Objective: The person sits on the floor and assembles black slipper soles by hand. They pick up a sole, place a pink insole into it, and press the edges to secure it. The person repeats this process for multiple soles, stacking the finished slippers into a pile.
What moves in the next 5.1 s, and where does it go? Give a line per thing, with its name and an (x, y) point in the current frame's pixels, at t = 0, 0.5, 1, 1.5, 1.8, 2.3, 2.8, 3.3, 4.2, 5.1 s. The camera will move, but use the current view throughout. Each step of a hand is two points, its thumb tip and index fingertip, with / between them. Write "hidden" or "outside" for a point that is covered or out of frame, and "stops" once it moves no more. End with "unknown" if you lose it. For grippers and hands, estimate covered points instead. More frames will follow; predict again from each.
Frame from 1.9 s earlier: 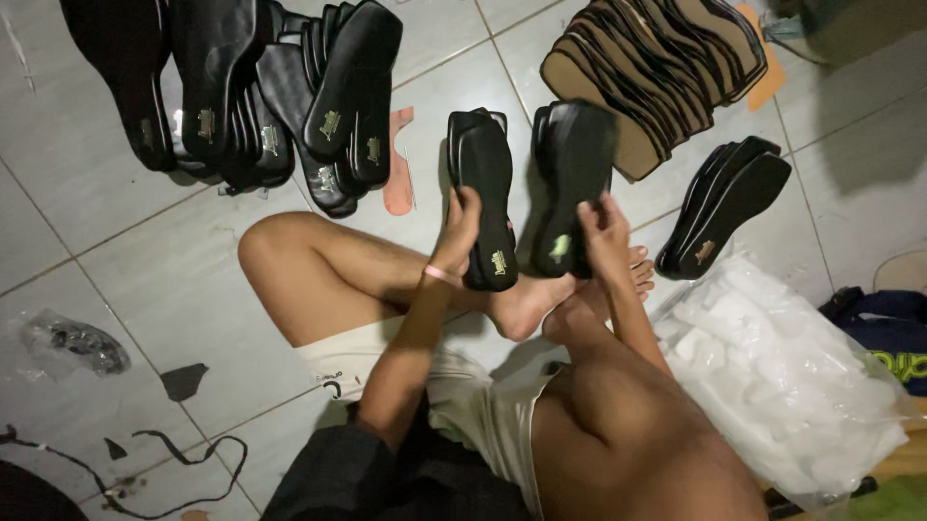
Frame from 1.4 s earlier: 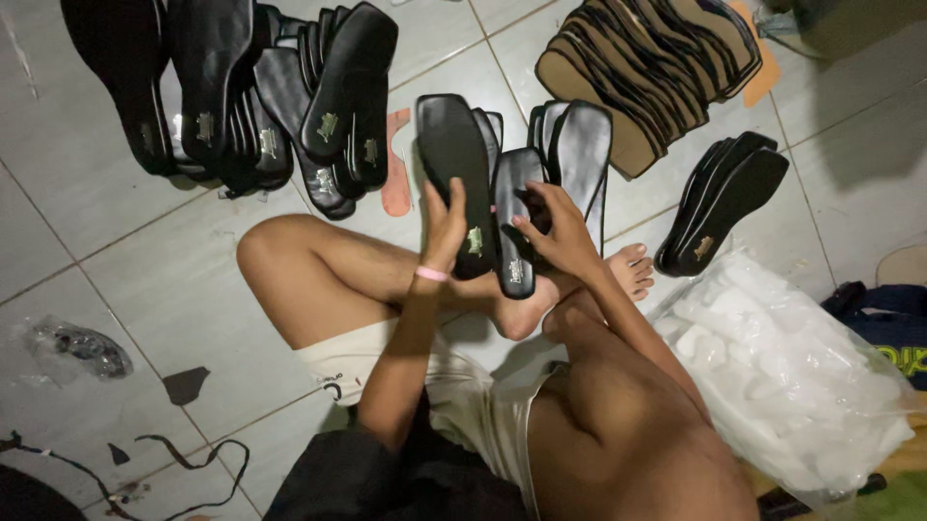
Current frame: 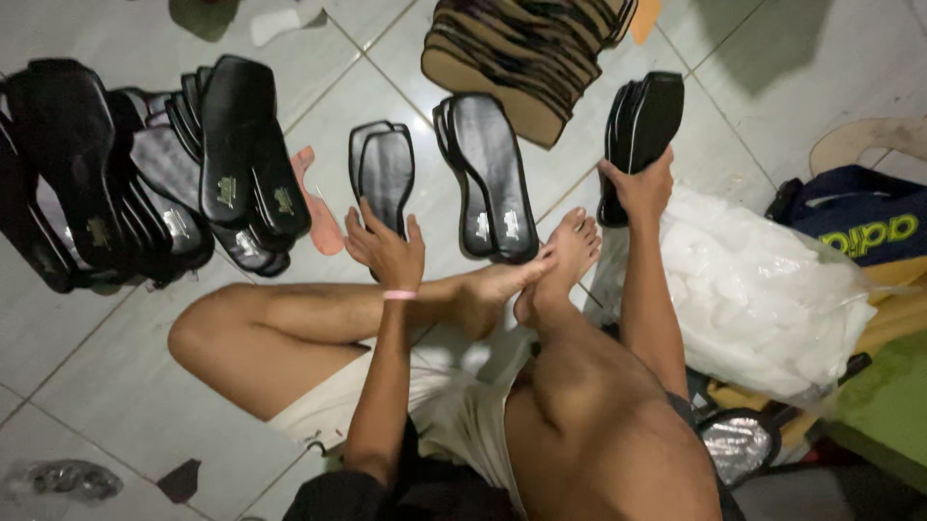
small bunch of black soles: (640, 142) (620, 162) (546, 181) hidden hidden hidden hidden hidden hidden hidden
single black sole: hidden hidden (624, 150) (624, 150) (624, 150) (624, 150) (630, 125) hidden hidden hidden
bunch of tan-backed black soles: (510, 72) (510, 72) (510, 72) (510, 72) (510, 72) (510, 72) (510, 72) (518, 63) (564, 27) (478, 203)
left hand: (413, 216)/(360, 195) (492, 232)/(469, 203) (442, 198)/(453, 184) (312, 245)/(306, 226) (446, 213)/(424, 194) (425, 213)/(353, 178) (418, 216)/(329, 185) (382, 198)/(339, 179) (410, 220)/(338, 189) (460, 212)/(471, 190)
right hand: (596, 156)/(669, 130) (587, 191)/(614, 172) (529, 221)/(526, 200) (421, 228)/(442, 186) (476, 211)/(479, 191) (563, 135)/(624, 111) (584, 152)/(604, 150) (522, 122)/(572, 29) (605, 81)/(643, 9) (511, 211)/(527, 142)

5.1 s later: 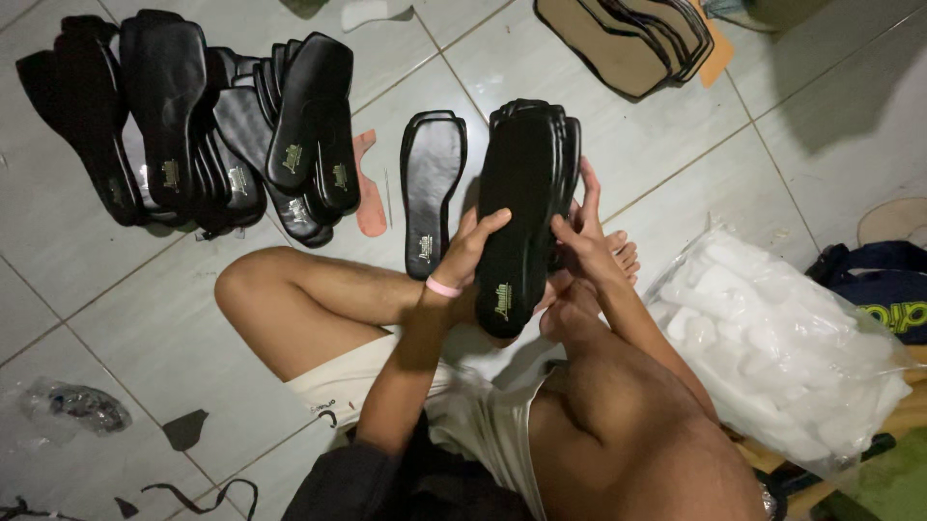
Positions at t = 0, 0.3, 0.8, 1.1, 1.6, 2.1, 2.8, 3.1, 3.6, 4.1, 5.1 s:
bunch of tan-backed black soles: (524, 210) (525, 206) (550, 208) (577, 207) (612, 180) (644, 203) (599, 196) (592, 197) (635, 198) (620, 174) (610, 181)
left hand: (506, 215)/(518, 197) (518, 220)/(471, 171) (513, 233)/(464, 180) (460, 205)/(404, 168) (587, 258)/(559, 189) (561, 211)/(541, 175) (446, 212)/(397, 169) (520, 237)/(481, 197) (556, 250)/(538, 207) (595, 248)/(564, 184) (568, 250)/(548, 199)
right hand: (553, 224)/(580, 162) (549, 228)/(571, 176) (569, 230)/(577, 182) (611, 219)/(605, 180) (613, 221)/(635, 181) (655, 233)/(680, 190) (607, 220)/(634, 173) (598, 222)/(627, 172) (669, 208)/(626, 189) (633, 215)/(642, 165) (636, 219)/(617, 186)

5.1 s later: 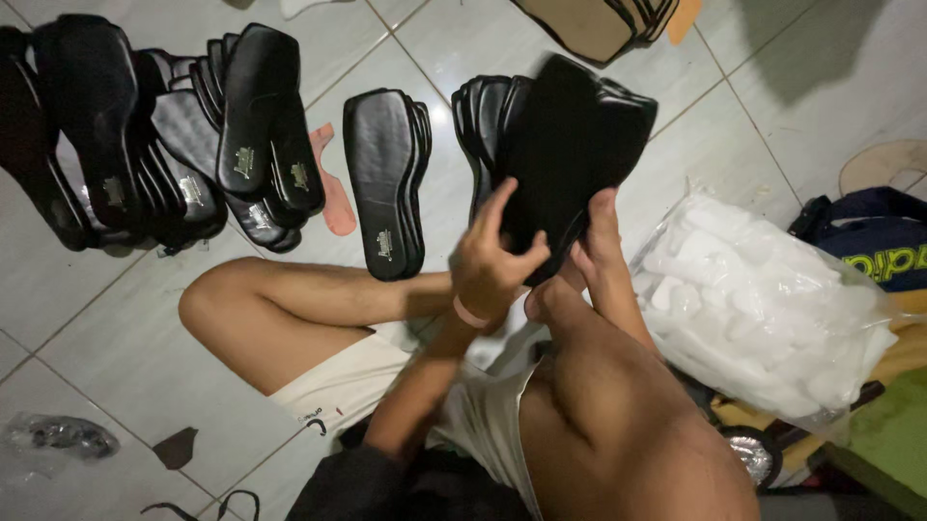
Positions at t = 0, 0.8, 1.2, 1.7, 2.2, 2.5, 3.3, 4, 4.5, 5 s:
stack of black soles: (481, 145) (481, 145) (481, 145) (481, 145) (481, 145) (505, 145) (502, 165) (485, 157) (493, 157) (499, 150)
bunch of tan-backed black soles: (579, 159) (586, 169) (596, 172) (586, 168) (604, 175) (602, 173) (550, 160) hidden hidden hidden
left hand: (541, 235)/(515, 186) (484, 227)/(441, 182) (402, 208)/(350, 176) (553, 239)/(517, 180) (540, 225)/(491, 159) (554, 214)/(507, 154) (416, 207)/(348, 177) (518, 212)/(447, 175) (518, 207)/(451, 166) (515, 165)/(435, 130)
right hand: (610, 195)/(590, 162) (596, 181)/(598, 151) (621, 171)/(581, 158) (596, 179)/(569, 163) (654, 179)/(585, 170) (643, 175)/(582, 165) (562, 158)/(569, 140) (501, 184)/(556, 133) (518, 149)/(518, 134) (514, 168)/(564, 117)

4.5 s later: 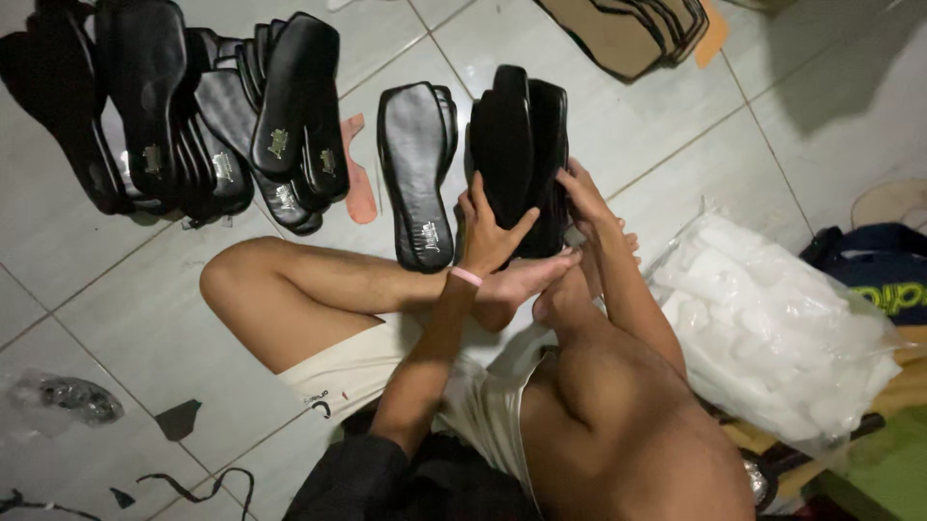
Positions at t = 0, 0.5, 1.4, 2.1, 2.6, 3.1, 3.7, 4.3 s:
stack of black soles: (516, 162) (523, 156) (568, 133) (581, 177) (574, 129) (542, 166) stops
left hand: (537, 212)/(475, 168) (539, 171)/(463, 131) (537, 180)/(499, 136) (557, 219)/(505, 164) (564, 170)/(501, 124) (554, 178)/(498, 126) (550, 208)/(489, 139) (553, 214)/(486, 148)
right hand: (542, 156)/(542, 142) (536, 174)/(588, 129) (540, 200)/(614, 145) (547, 203)/(580, 171) (558, 174)/(630, 130) (537, 214)/(609, 129) (557, 221)/(592, 163) (549, 222)/(594, 160)

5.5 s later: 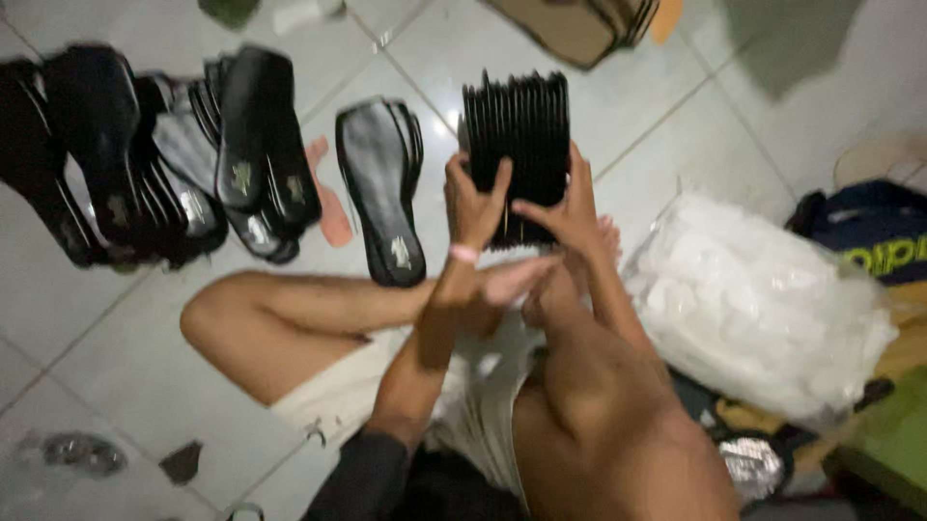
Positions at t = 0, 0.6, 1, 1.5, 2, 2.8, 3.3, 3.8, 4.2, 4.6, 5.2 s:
stack of black soles: (381, 190) (381, 190) (381, 190) (381, 190) (381, 190) (424, 177) (443, 173) (434, 180) (450, 169) (423, 152) (432, 143)
stack of black soles: (516, 156) (550, 163) (516, 158) (532, 158) (596, 156) (585, 154) stops
left hand: (511, 159)/(465, 151) (514, 186)/(473, 163) (509, 159)/(469, 125) (514, 154)/(499, 119) (613, 169)/(589, 131) (462, 219)/(385, 189) (423, 176)/(395, 155) (428, 181)/(382, 156) (432, 206)/(367, 152) (431, 182)/(364, 162) (404, 189)/(354, 162)
right hand: (511, 206)/(566, 137) (522, 208)/(565, 157) (516, 171)/(569, 127) (536, 151)/(585, 118) (648, 164)/(673, 137) (466, 201)/(474, 169) (449, 190)/(475, 148) (439, 200)/(465, 140) (461, 198)/(458, 183) (437, 182)/(467, 126) (446, 193)/(469, 142)

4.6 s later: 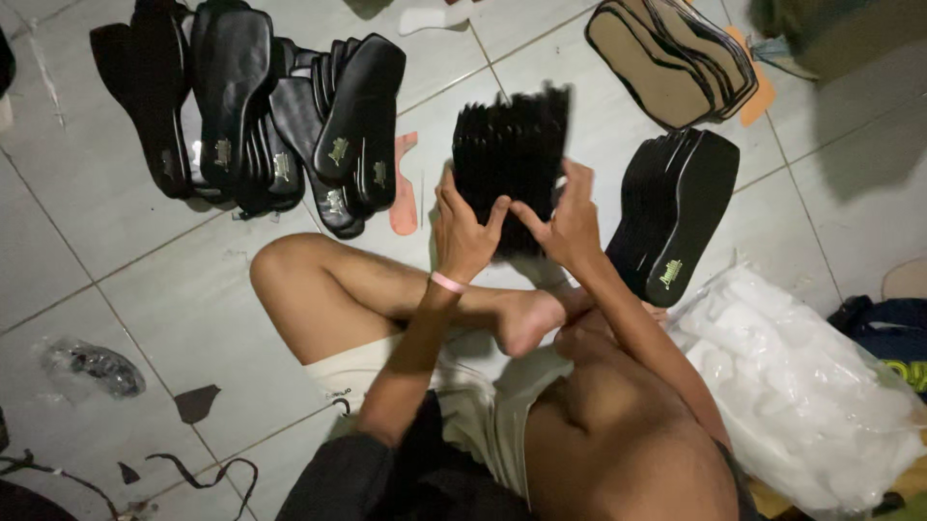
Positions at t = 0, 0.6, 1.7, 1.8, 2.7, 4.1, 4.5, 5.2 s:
stack of black soles: (510, 171) (523, 166) (500, 158) (512, 129) (489, 188) (504, 194) stops
pink insole piece: (403, 184) (403, 184) (403, 184) (403, 184) (403, 184) (417, 181) (412, 186) (415, 247)
left hand: (510, 200)/(451, 166) (494, 202)/(449, 166) (512, 193)/(433, 140) (512, 171)/(425, 114) (497, 188)/(443, 159) (438, 217)/(407, 202) (432, 215)/(410, 201) (439, 322)/(394, 254)
right hand: (516, 202)/(559, 158) (519, 214)/(556, 173) (517, 226)/(559, 153) (536, 210)/(583, 128) (517, 183)/(535, 156) outside outside (401, 229)/(406, 200)

